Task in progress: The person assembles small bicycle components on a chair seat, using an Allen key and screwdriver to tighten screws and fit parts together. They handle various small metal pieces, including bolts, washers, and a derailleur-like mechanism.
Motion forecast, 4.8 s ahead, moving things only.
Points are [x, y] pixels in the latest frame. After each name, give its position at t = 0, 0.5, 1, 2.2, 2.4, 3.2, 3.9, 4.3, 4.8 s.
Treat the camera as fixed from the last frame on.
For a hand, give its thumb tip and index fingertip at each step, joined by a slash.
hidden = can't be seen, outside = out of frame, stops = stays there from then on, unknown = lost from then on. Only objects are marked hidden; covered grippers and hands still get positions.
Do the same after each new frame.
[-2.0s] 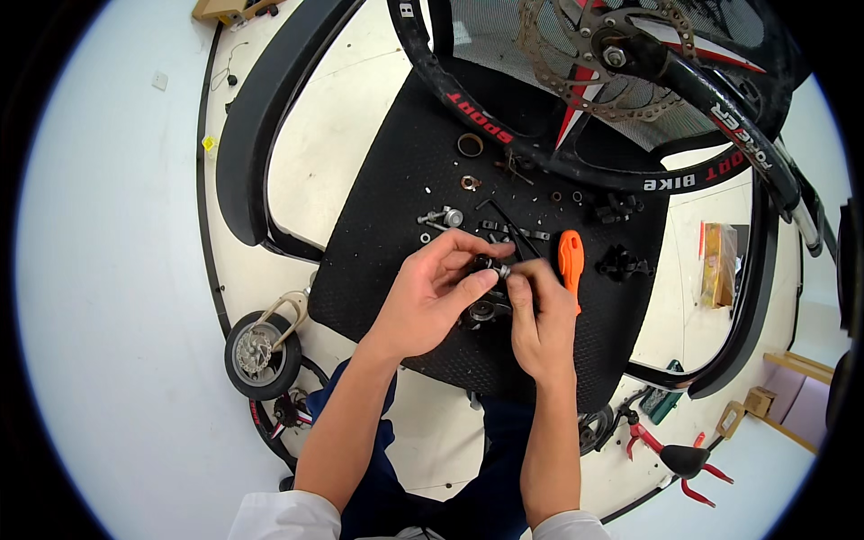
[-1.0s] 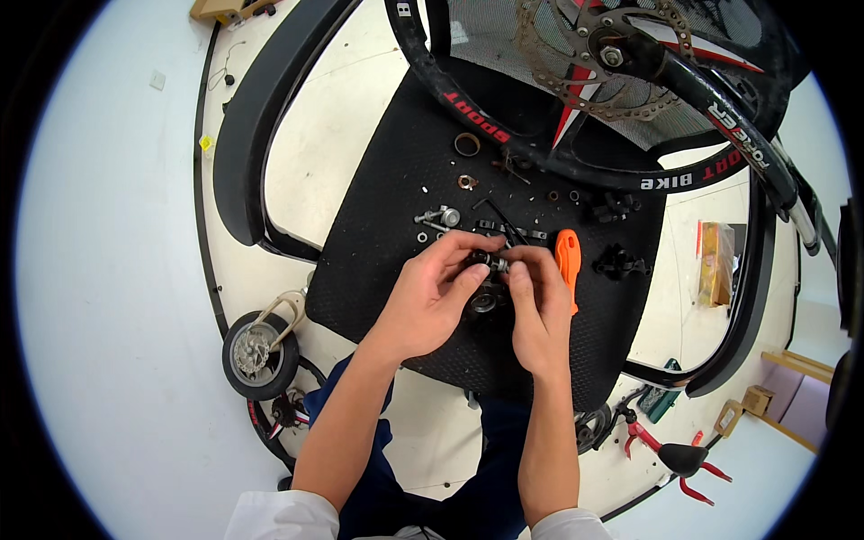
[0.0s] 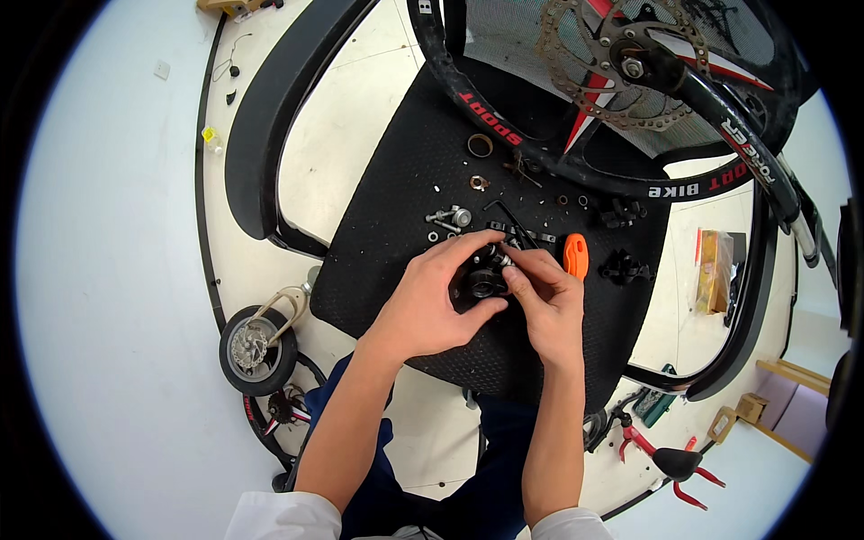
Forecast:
black brake caliper: [483, 275] [483, 273] [486, 271] [480, 271] [481, 271] [490, 280] [504, 266] [508, 286] [505, 293]
silver barrel adjuster bolt: [505, 261] [506, 259] [509, 256] [495, 276] [494, 274] [508, 277] [531, 259] [530, 267] [526, 266]
left hand: [498, 301]/[496, 241] [495, 303]/[481, 250] [498, 298]/[480, 247] [485, 303]/[489, 241] [486, 300]/[490, 241] [499, 301]/[493, 251] [517, 271]/[509, 233] [515, 282]/[512, 256] [505, 276]/[516, 261]
right hand: [506, 272]/[501, 250] [511, 266]/[511, 259] [515, 262]/[515, 256] [499, 287]/[507, 273] [500, 285]/[503, 274] [512, 267]/[513, 271] [538, 262]/[526, 254] [533, 263]/[531, 280] [537, 265]/[535, 279]

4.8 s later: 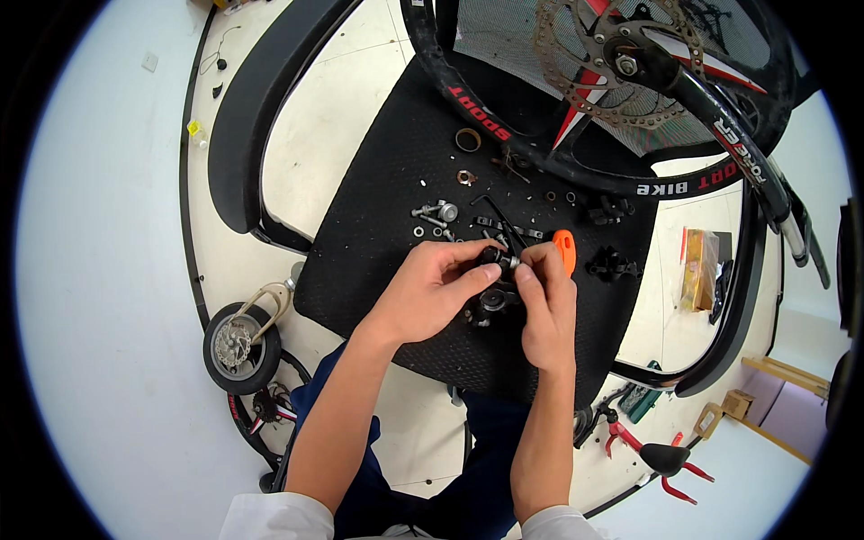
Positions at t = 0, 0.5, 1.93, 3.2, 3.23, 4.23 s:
black brake caliper: [491, 289] [482, 281] [461, 276] [475, 270] stops
silver barrel adjuster bolt: [513, 262] [504, 262] [473, 278] [485, 269] [486, 269] [493, 265]
left hand: [491, 272]/[502, 257] [481, 254]/[489, 245] [438, 278]/[473, 248] [456, 269]/[471, 243] [458, 269]/[472, 243] [477, 273]/[475, 235]
right hand: [524, 261]/[522, 274] [516, 265]/[513, 271] [475, 289]/[482, 273] [485, 279]/[498, 265] [485, 279]/[497, 265] [499, 278]/[504, 262]

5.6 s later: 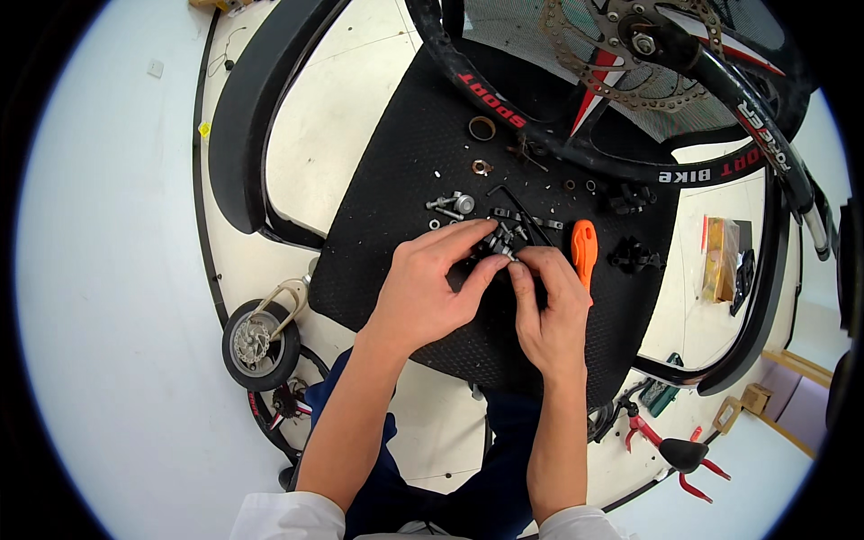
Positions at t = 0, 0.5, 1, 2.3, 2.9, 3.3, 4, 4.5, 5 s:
black brake caliper: [489, 251] [491, 249] [493, 251] [501, 263] [500, 264] [495, 256] [473, 252] [446, 227] [452, 222]
orange-handled screwdriver: [585, 255] [585, 255] [585, 255] [585, 255] [585, 255] [585, 255] [596, 278] [601, 260] [603, 263]
silver barrel adjuster bolt: [508, 252] [508, 250] [512, 252] [525, 239] [521, 238] [517, 246] stops
left hand: [493, 260]/[494, 222] [495, 263]/[494, 223] [493, 262]/[492, 223] [490, 250]/[487, 232] [483, 258]/[487, 236] [475, 257]/[478, 227] [479, 272]/[456, 245] [455, 243]/[456, 245] [470, 245]/[465, 240]
right hand: [514, 267]/[520, 258] [515, 263]/[520, 252] [517, 264]/[521, 254] [534, 239]/[525, 235] [533, 242]/[527, 234] [526, 250]/[528, 241] [606, 241]/[609, 245] [655, 249]/[633, 232] [653, 262]/[640, 233]

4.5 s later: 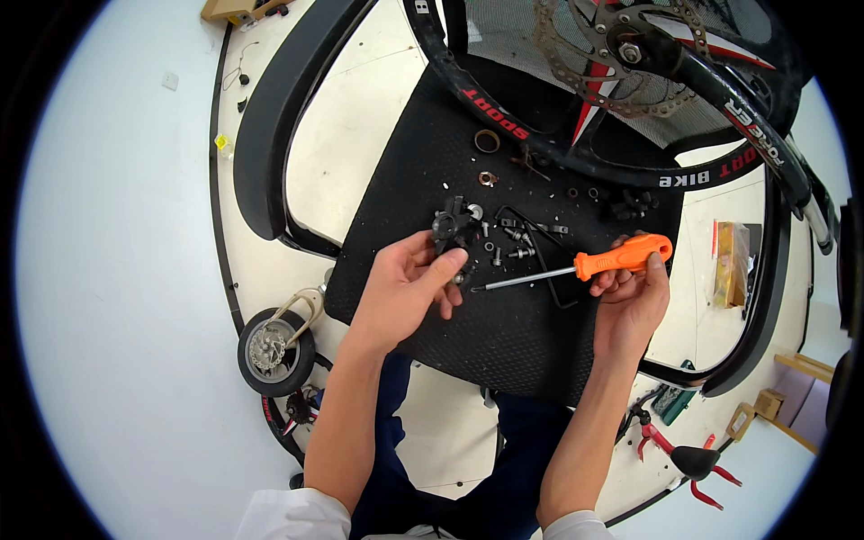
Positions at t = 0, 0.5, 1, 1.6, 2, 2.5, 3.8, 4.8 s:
black brake caliper: [455, 235] [461, 231] [437, 235] [457, 238] [444, 243] [444, 242] [436, 241] [472, 253]
orange-handled screwdriver: [601, 263] [603, 266] [630, 260] [611, 267] stops
thin black Allen key: [535, 227] [535, 227] [535, 227] [532, 227] [557, 247] [494, 259] hidden hidden
left hand: [463, 250]/[464, 252] [477, 252]/[473, 248] [446, 247]/[451, 220] [442, 206]/[475, 218] [434, 209]/[458, 217] [434, 210]/[448, 211] [421, 206]/[439, 216] [478, 237]/[487, 230]
right hand: [657, 253]/[635, 237] [654, 265]/[641, 238] [614, 253]/[634, 237] [548, 241]/[555, 230] [549, 243]/[553, 235] [501, 267]/[500, 275] [575, 241]/[578, 242] [577, 229]/[569, 223]

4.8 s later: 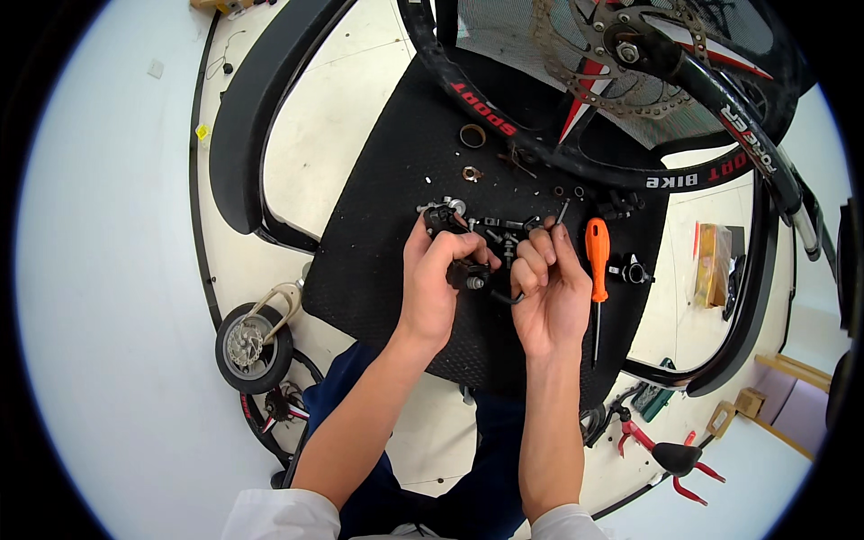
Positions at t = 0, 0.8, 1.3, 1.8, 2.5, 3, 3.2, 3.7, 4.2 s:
black brake caliper: [455, 250] [476, 262] [452, 256] [420, 231] [484, 264] [482, 270] [484, 267] [493, 284] [487, 273]
large black Allen key: [535, 267] [539, 270] [525, 276] [475, 274] [543, 292] [543, 296] [541, 297] [545, 286] [535, 292]
left hand: [462, 234]/[470, 226] [494, 257]/[488, 240] [442, 210]/[445, 224] [451, 209]/[437, 212] [519, 260]/[500, 251] [505, 262]/[495, 249] [514, 265]/[498, 255] [531, 288]/[514, 262] [508, 250]/[510, 262]
right hand: [563, 228]/[555, 221] [560, 239]/[557, 243] [542, 232]/[535, 238] [480, 284]/[482, 284] [583, 233]/[576, 234] [584, 236]/[577, 239] [574, 242]/[568, 246] [568, 245]/[561, 251] [576, 216]/[563, 250]

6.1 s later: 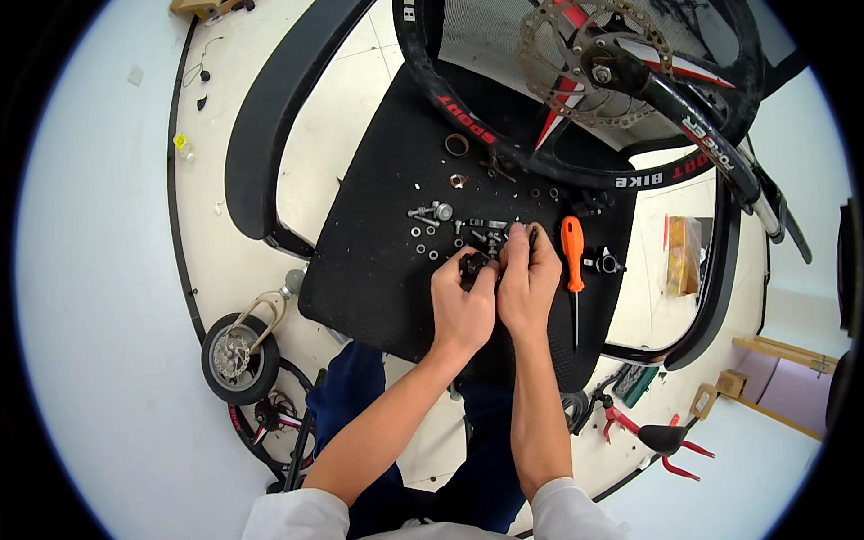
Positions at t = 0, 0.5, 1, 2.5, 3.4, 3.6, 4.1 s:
black brake caliper: [474, 267] [464, 255] [414, 247] [465, 266] [456, 278] [458, 278] [452, 311]
large black Allen key: [531, 243] [459, 336] [479, 281] hidden hidden hidden hidden
left hand: [490, 264]/[493, 275] [469, 229]/[469, 243] [404, 200]/[417, 215] [449, 263]/[464, 242] [449, 273]/[448, 253] [451, 274]/[448, 258] [448, 322]/[455, 304]
right hand: [517, 226]/[515, 254] [412, 362]/[427, 339] [511, 304]/[500, 288] [466, 273]/[470, 243] [466, 269]/[467, 249] [465, 273]/[465, 251] [483, 231]/[487, 217]

